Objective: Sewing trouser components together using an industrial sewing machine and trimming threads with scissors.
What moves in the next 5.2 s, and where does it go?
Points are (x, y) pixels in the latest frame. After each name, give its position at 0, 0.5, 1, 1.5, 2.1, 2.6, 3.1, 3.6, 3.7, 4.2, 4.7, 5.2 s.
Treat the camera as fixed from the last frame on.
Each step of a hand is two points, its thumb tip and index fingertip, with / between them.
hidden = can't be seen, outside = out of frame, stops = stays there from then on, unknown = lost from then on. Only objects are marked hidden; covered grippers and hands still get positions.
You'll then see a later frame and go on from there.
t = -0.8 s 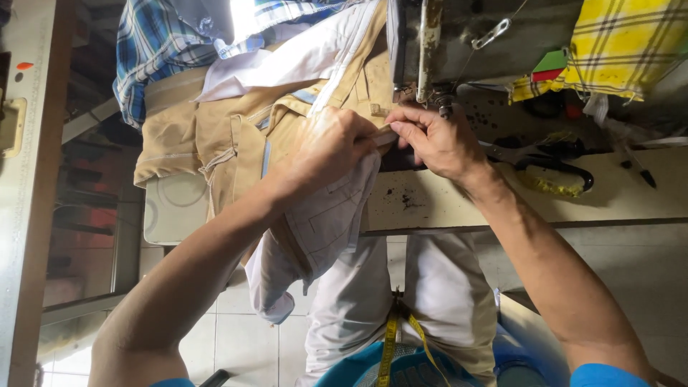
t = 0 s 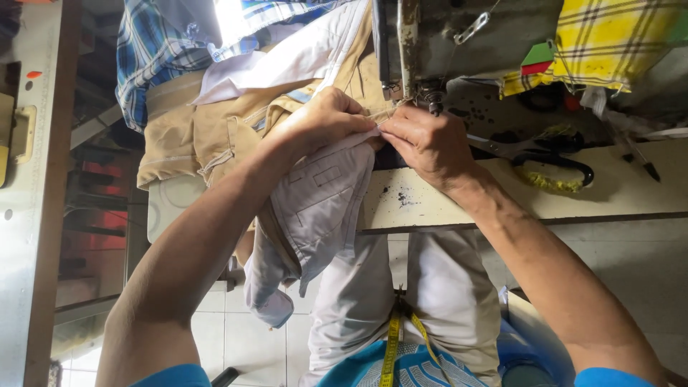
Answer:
khaki trousers with white pocket lining: (277, 127) (275, 134) (273, 133) (285, 143) (278, 133) (286, 140) (284, 126) (275, 130) (274, 129) (282, 145) stops
left hand: (371, 122)/(369, 129) (382, 145)/(358, 145) (382, 135)/(370, 145) (374, 140)/(375, 147) (375, 138)/(370, 137) (378, 137)/(370, 144) (376, 135)/(370, 132) (375, 137)/(371, 132) (374, 136)/(370, 132) (390, 138)/(373, 130) (381, 129)/(376, 130) (388, 122)/(381, 131)
right hand: (383, 132)/(379, 130) (384, 131)/(385, 133) (388, 134)/(388, 139) (390, 126)/(379, 123) (412, 116)/(400, 108) (412, 118)/(413, 115) (398, 128)/(396, 123) (401, 131)/(402, 129) (402, 130)/(402, 129) (399, 126)/(396, 127) (401, 127)/(404, 127) (399, 126)/(399, 124)

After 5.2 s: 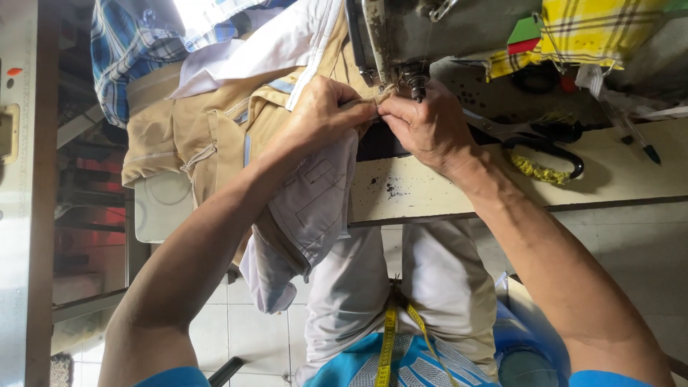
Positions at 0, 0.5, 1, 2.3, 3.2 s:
khaki trousers with white pocket lining: (265, 134) (268, 135) (272, 135) (283, 141) (277, 142)
left hand: (372, 111)/(366, 120) (379, 110)/(368, 123) (365, 115)/(371, 125) (432, 225)/(414, 168) (361, 143)/(383, 122)
right hand: (386, 114)/(385, 112) (388, 108)/(396, 98) (385, 106)/(402, 104) (397, 149)/(395, 118) (395, 149)/(392, 122)

